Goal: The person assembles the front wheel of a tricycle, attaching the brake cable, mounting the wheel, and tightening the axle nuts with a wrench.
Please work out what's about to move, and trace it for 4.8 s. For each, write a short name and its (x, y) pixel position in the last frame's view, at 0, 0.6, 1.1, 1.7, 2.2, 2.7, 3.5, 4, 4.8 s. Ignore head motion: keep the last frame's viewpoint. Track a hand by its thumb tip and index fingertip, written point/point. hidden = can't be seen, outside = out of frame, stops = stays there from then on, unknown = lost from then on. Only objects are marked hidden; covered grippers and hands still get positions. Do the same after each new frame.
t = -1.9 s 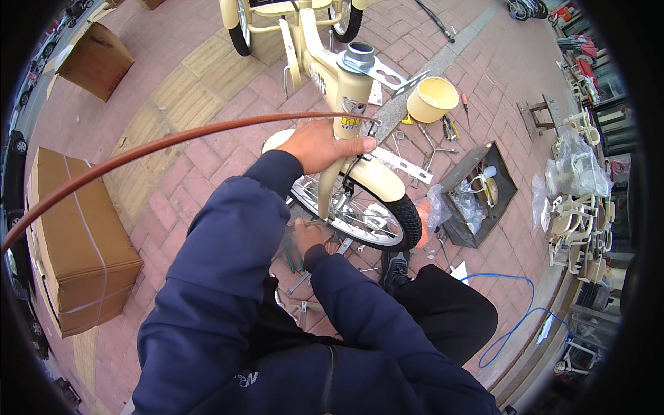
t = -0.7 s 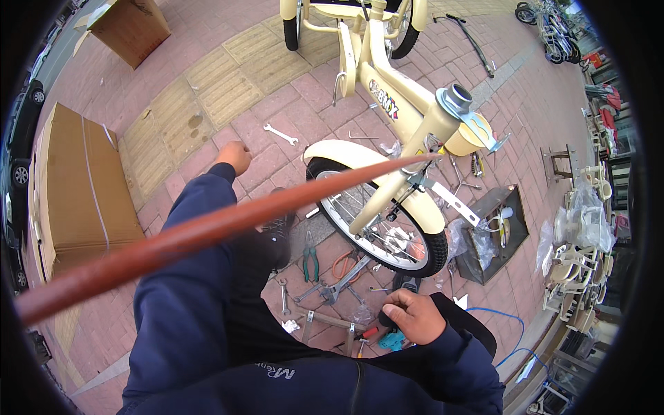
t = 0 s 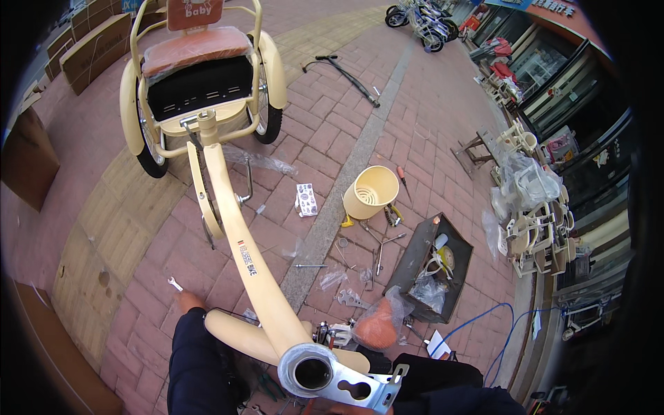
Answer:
cream tricycle with steerable front wheel: (285, 342) (285, 342) (285, 342) (301, 332) (304, 339) (302, 343) (296, 347) (297, 343) (285, 312)
silver open-ended wrench: (178, 287) (229, 334) (323, 391) (303, 352) (305, 348) (288, 356) (281, 347) (289, 370) hidden
left hand: (190, 292)/(188, 293) (200, 331)/(194, 330) outside/(308, 409) (329, 329)/(298, 296) (336, 331)/(306, 305) (334, 337)/(310, 308) (327, 338)/(300, 305) (328, 333)/(292, 303) (300, 339)/(293, 329)
right hand: outside outside (323, 391)/(306, 400) (317, 364)/(324, 359) (317, 358)/(324, 354) (283, 354)/(284, 357) (268, 346)/(265, 349) (282, 389)/(286, 383) (300, 352)/(303, 352)

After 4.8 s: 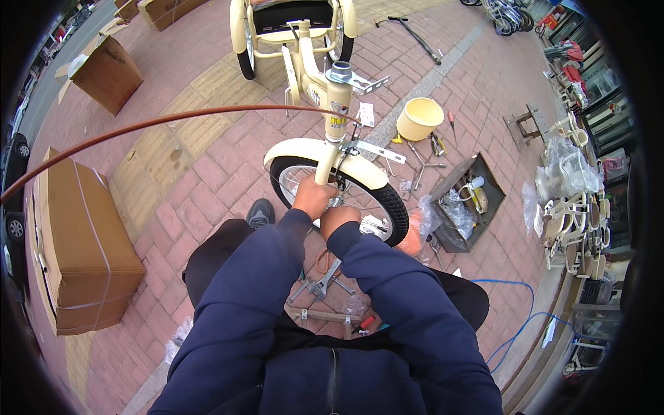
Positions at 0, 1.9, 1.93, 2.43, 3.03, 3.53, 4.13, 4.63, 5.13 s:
cream tricycle with steerable front wheel: (330, 156) (313, 176) (311, 174) (323, 179) (337, 171) (333, 170) (335, 172) (334, 182) (337, 176)
silver open-ended wrench: hidden (333, 259) (343, 258) (375, 238) (411, 213) (329, 259) (329, 254) stops
left hand: (335, 191)/(332, 184) (282, 163)/(301, 166) (282, 162)/(300, 166) (295, 167)/(306, 175) (306, 172)/(323, 187) (304, 172)/(327, 186) (304, 177)/(326, 190) (300, 184)/(325, 194) (308, 181)/(325, 191)
right hand: (331, 221)/(334, 224) (326, 268)/(334, 258) (333, 260)/(338, 255) (346, 176)/(337, 174) (405, 217)/(409, 225) (339, 275)/(340, 273) (322, 246)/(324, 244) (325, 258)/(331, 265) (324, 263)/(333, 264)

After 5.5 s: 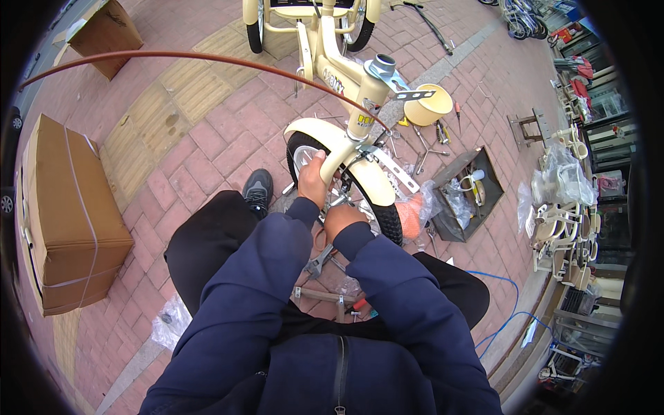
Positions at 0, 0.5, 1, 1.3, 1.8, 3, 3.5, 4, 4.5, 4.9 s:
cream tricycle with steerable front wheel: (348, 147) (346, 151) (344, 154) (340, 159) (336, 149) (319, 146) stops
silver open-ended wrench: (325, 215) (327, 214) (330, 212) (335, 223) (326, 237) (336, 225) (331, 221) (342, 224) (337, 218) (332, 220)
left hand: (318, 152)/(336, 169) (319, 151)/(333, 166) (316, 156)/(335, 176) (310, 160)/(333, 174) (304, 160)/(317, 172) (316, 215)/(295, 205) (319, 216)/(297, 206) (322, 216)/(298, 209) stops
right hand: (331, 224)/(334, 223) (320, 205)/(325, 208) (332, 223)/(335, 226) (336, 244)/(337, 248) (318, 243)/(323, 245) (326, 228)/(328, 233) (318, 233)/(321, 234) (330, 235)/(334, 237) (326, 225)/(331, 223) (320, 230)/(322, 233)

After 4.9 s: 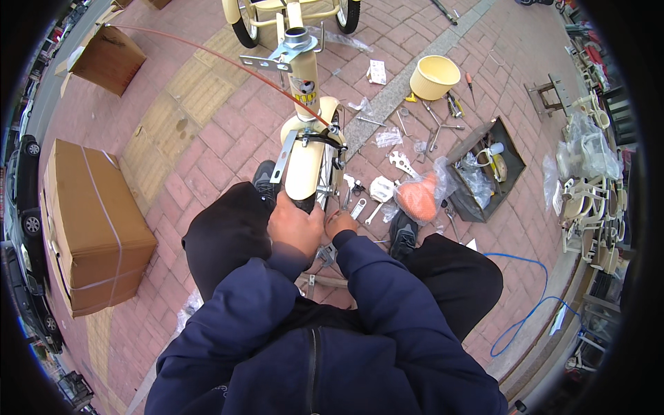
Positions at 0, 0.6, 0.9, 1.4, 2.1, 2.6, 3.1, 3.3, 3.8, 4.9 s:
cream tricycle with steerable front wheel: (308, 137) (310, 132) (313, 141) (313, 149) (327, 128) (320, 128) (326, 126) (325, 127) (321, 142) (309, 139)
silver open-ended wrench: (339, 205) (354, 232) hidden hidden hidden (354, 247) stops
small silver wrench: (373, 213) (373, 213) (373, 213) (398, 201) (453, 173) (367, 240) (368, 185) (375, 177) (355, 198) (344, 196)
left hand: (315, 205)/(293, 200) (321, 200)/(299, 193) (342, 217)/(320, 196) (356, 236)/(342, 211) (401, 215)/(386, 195) (354, 180)/(350, 181) (324, 171)/(316, 163) (324, 175)/(326, 173) (314, 187)/(325, 174) (318, 174)/(321, 172)
right hand: (333, 216)/(336, 219) (346, 236)/(354, 241) (363, 226)/(367, 229) (360, 226)/(364, 229) (444, 173)/(448, 174) (368, 231)/(355, 214) (369, 193)/(381, 196) (376, 182)/(387, 187) (361, 196)/(369, 200) (343, 194)/(346, 190)

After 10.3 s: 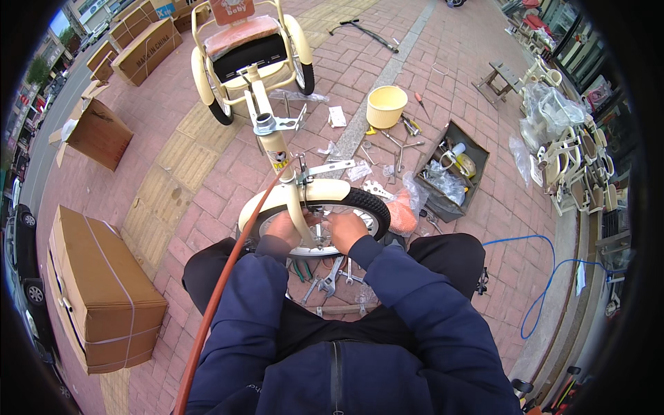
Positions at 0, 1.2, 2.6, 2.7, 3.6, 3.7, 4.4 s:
cream tricycle with steerable front wheel: (290, 189) (290, 189) (288, 186) (284, 186) (301, 173) (304, 172) (309, 168)
small silver wrench: (320, 218) (323, 218) (376, 194) (370, 199) (335, 216) (334, 213) (325, 224)
left hand: (303, 209)/(306, 209) (304, 208)/(307, 208) (314, 240)/(309, 233) (320, 240)/(312, 231) (275, 237)/(266, 232) (288, 233)/(283, 227) (306, 196)/(312, 198)
right hand: (326, 223)/(332, 226) (328, 222)/(333, 224) (369, 197)/(374, 202) (364, 208)/(368, 212) (335, 218)/(335, 223) (332, 213)/(333, 217) (321, 212)/(315, 223)

